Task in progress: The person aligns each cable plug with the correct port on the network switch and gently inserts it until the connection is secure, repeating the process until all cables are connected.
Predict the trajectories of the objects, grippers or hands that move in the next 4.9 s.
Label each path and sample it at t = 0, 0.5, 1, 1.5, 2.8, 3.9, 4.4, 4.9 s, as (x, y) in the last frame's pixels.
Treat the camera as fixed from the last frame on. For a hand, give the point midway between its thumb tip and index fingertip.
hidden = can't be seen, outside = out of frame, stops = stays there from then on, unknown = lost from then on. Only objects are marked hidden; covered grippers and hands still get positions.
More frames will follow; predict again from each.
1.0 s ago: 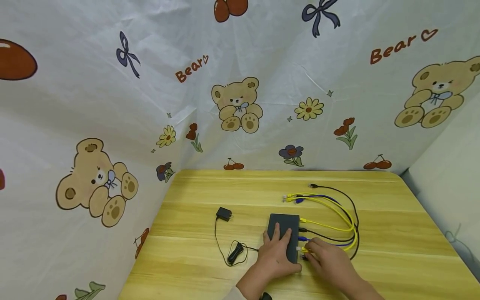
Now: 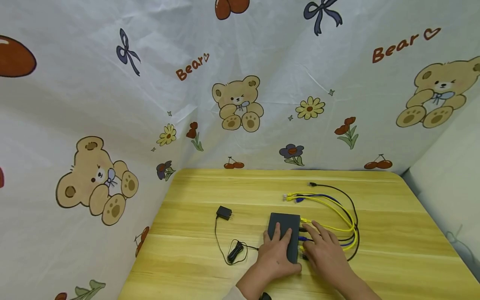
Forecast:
right hand: (309, 254) (308, 253) (309, 250) (308, 263) (312, 265) (313, 263) (310, 262) (306, 254)

